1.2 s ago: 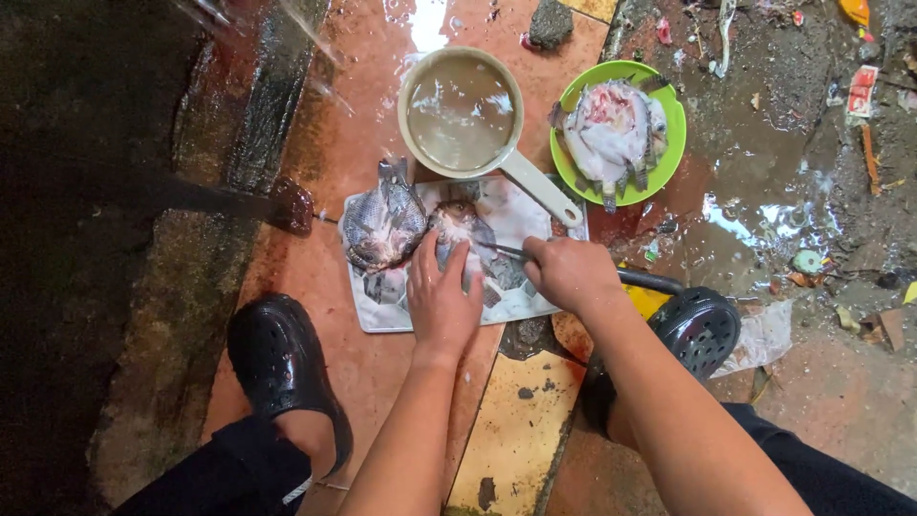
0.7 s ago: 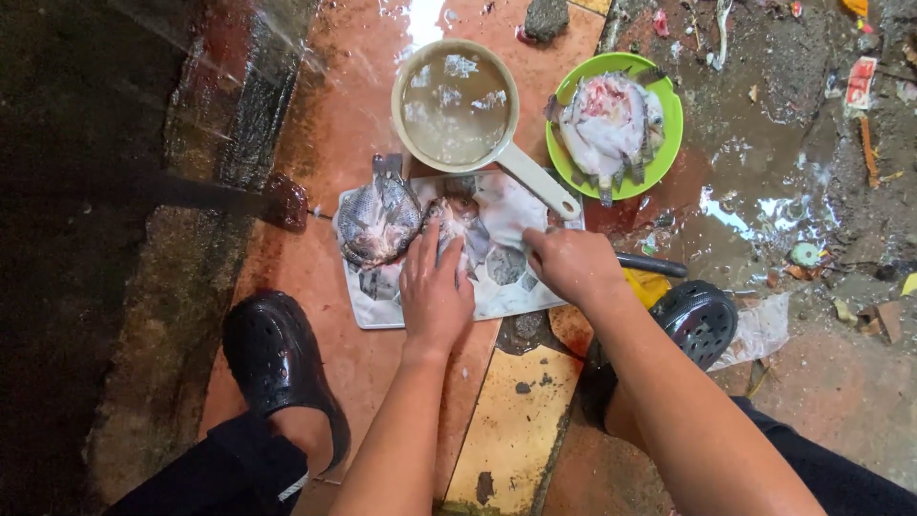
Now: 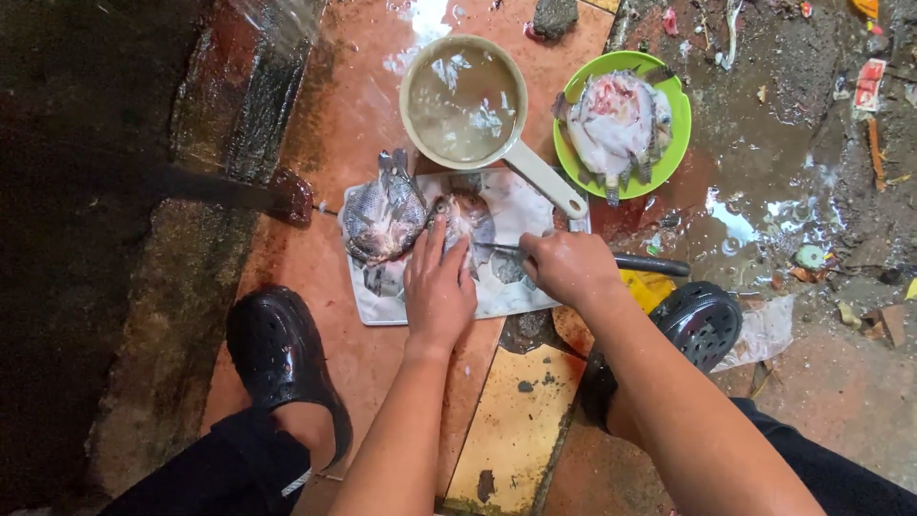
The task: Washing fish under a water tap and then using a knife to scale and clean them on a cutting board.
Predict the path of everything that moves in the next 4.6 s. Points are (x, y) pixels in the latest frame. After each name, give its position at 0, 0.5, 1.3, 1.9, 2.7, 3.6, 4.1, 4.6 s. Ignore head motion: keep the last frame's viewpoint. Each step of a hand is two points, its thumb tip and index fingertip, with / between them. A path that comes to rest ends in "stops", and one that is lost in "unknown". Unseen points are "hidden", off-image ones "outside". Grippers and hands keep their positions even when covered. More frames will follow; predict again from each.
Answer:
left hand: (463, 275)/(464, 243) (465, 274)/(465, 242) (465, 274)/(464, 242) (466, 274)/(464, 242) (467, 274)/(463, 241) (467, 276)/(454, 238) (456, 237)/(449, 198) (449, 233)/(444, 216)
right hand: (532, 261)/(534, 254) (528, 262)/(532, 255) (531, 263)/(536, 257) (533, 267)/(536, 256) (529, 252)/(539, 248) (530, 260)/(536, 253) (539, 245)/(539, 232) (538, 241)/(540, 240)

